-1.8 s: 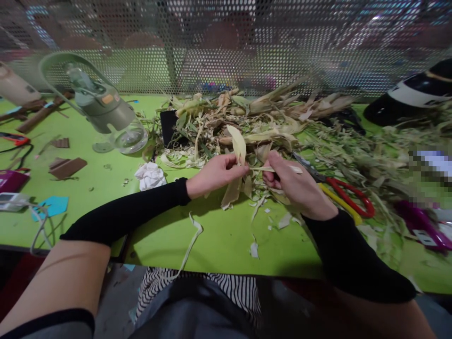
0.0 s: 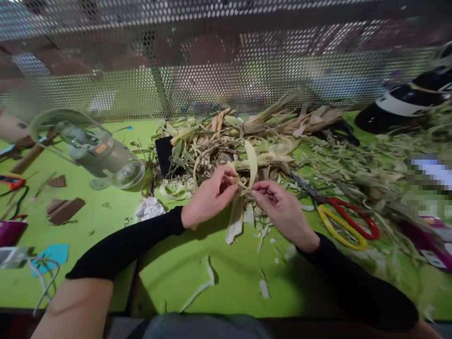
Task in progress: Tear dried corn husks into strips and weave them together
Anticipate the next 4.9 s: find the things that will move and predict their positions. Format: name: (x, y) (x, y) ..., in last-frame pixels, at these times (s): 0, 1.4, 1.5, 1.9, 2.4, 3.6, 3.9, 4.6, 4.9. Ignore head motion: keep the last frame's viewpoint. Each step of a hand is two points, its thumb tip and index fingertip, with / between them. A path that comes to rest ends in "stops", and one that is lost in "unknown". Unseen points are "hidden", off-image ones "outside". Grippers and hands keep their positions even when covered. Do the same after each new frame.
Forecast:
partly woven corn husk strips: (244, 188) (244, 197) (243, 197) (247, 194) (249, 189) (250, 194) stops
left hand: (237, 183)/(234, 177) (242, 194)/(240, 204) (242, 194)/(236, 204) (245, 194)/(243, 202) (249, 190)/(244, 198) (247, 195)/(242, 203) (251, 197)/(245, 204) (249, 198)/(247, 201) (250, 197)/(243, 201)
right hand: (249, 190)/(250, 191) (247, 200)/(246, 202) (246, 199)/(246, 200) (248, 193)/(250, 192) (248, 189)/(252, 189) (248, 190)/(256, 195) (251, 186)/(262, 192) (250, 196)/(254, 198) (249, 195)/(252, 195)

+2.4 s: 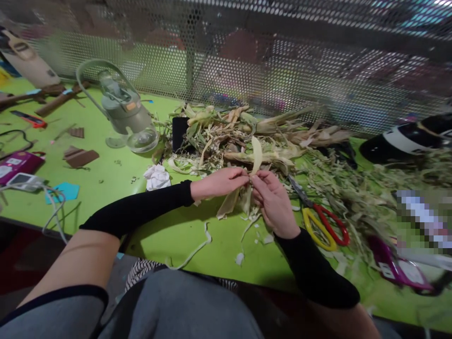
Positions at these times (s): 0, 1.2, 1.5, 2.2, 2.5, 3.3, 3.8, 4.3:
left hand: (251, 178)/(245, 185) (248, 181)/(242, 187) (251, 183)/(244, 189) (249, 184)/(246, 187) (250, 184)/(243, 186) (247, 187)/(245, 189) (248, 169)/(247, 169) (246, 179)/(244, 180)
right hand: (251, 175)/(253, 179) (250, 177)/(255, 185) (253, 174)/(262, 183) (251, 182)/(254, 186) (250, 181)/(252, 183) (250, 174)/(254, 182) (262, 170)/(266, 175) (251, 176)/(251, 179)

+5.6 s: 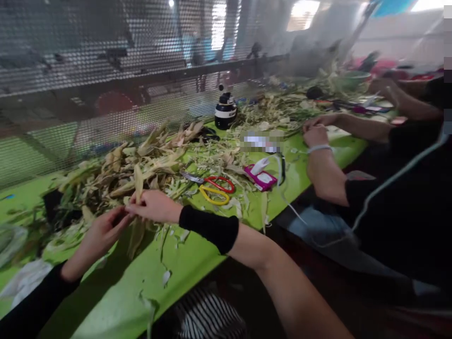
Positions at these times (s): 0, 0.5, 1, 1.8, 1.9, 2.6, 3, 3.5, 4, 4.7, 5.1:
partly woven corn husk strips: (137, 207) (131, 207) (129, 205) (122, 204) (123, 204) (124, 205) (123, 208) (120, 209) (121, 207) (121, 204) (124, 211)
left hand: (139, 214)/(136, 215) (132, 204)/(134, 205) (132, 205)/(132, 216) (119, 200)/(120, 206) (121, 201)/(120, 207) (128, 208)/(126, 205) (125, 209)/(124, 206) (123, 208)/(121, 207) (126, 208)/(124, 210) (123, 202)/(121, 205) (129, 208)/(129, 213)
right hand: (125, 209)/(138, 214) (127, 196)/(134, 202) (119, 196)/(146, 206) (128, 214)/(121, 217) (128, 214)/(121, 219) (123, 203)/(129, 202) (121, 203)/(132, 208) (119, 214)/(130, 214) (122, 204)/(120, 197) (125, 204)/(127, 201) (123, 211)/(117, 211)

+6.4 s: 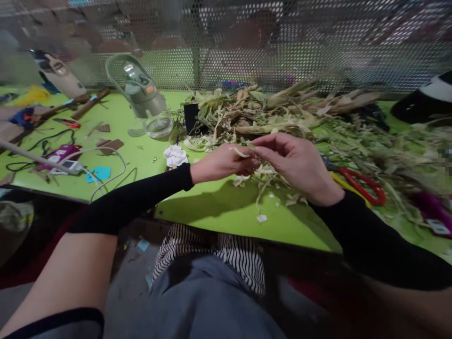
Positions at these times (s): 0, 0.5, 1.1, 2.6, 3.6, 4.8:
partly woven corn husk strips: (251, 154) (255, 155) (257, 173) (246, 168) (246, 168) (251, 163)
left hand: (259, 162)/(254, 171) (260, 164)/(256, 172) (258, 181)/(250, 189) (244, 172)/(249, 172) (243, 174)/(250, 173) (246, 165)/(251, 165)
right hand: (252, 149)/(250, 150) (254, 142)/(258, 146) (254, 165)/(256, 157) (249, 167)/(250, 170) (247, 172)/(246, 175) (251, 162)/(253, 160)

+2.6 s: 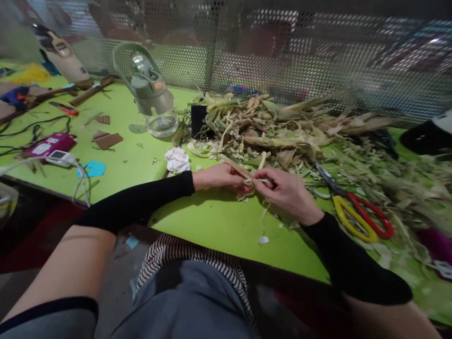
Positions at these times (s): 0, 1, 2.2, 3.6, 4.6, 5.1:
partly woven corn husk strips: (251, 181) (251, 180) (257, 176) (256, 169) (255, 177) (257, 179)
left hand: (248, 184)/(253, 185) (247, 186)/(254, 186) (252, 178)/(256, 178) (258, 167)/(259, 167) (250, 179)/(248, 174) (255, 183)/(251, 180)
right hand: (254, 180)/(254, 183) (252, 185)/(250, 188) (257, 176)/(260, 173) (237, 197)/(241, 208) (263, 172)/(262, 185) (271, 168)/(261, 176)

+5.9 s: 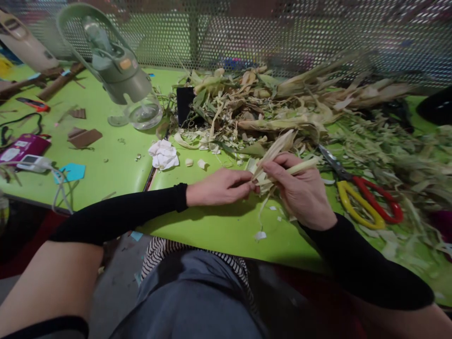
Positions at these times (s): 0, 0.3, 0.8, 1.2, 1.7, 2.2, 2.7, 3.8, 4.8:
left hand: (256, 186)/(255, 195) (266, 191)/(263, 200) (255, 165)/(251, 172) (258, 168)/(254, 174) (264, 177)/(252, 186) (257, 180)/(257, 184) (258, 176)/(249, 174) (255, 176)/(256, 184) (251, 184)/(250, 186)
right hand: (259, 163)/(261, 173) (267, 155)/(258, 163) (254, 163)/(256, 173) (262, 162)/(262, 167) (258, 165)/(260, 172) (262, 158)/(260, 175) (251, 168)/(256, 175) (259, 163)/(262, 163) (252, 165)/(255, 175)

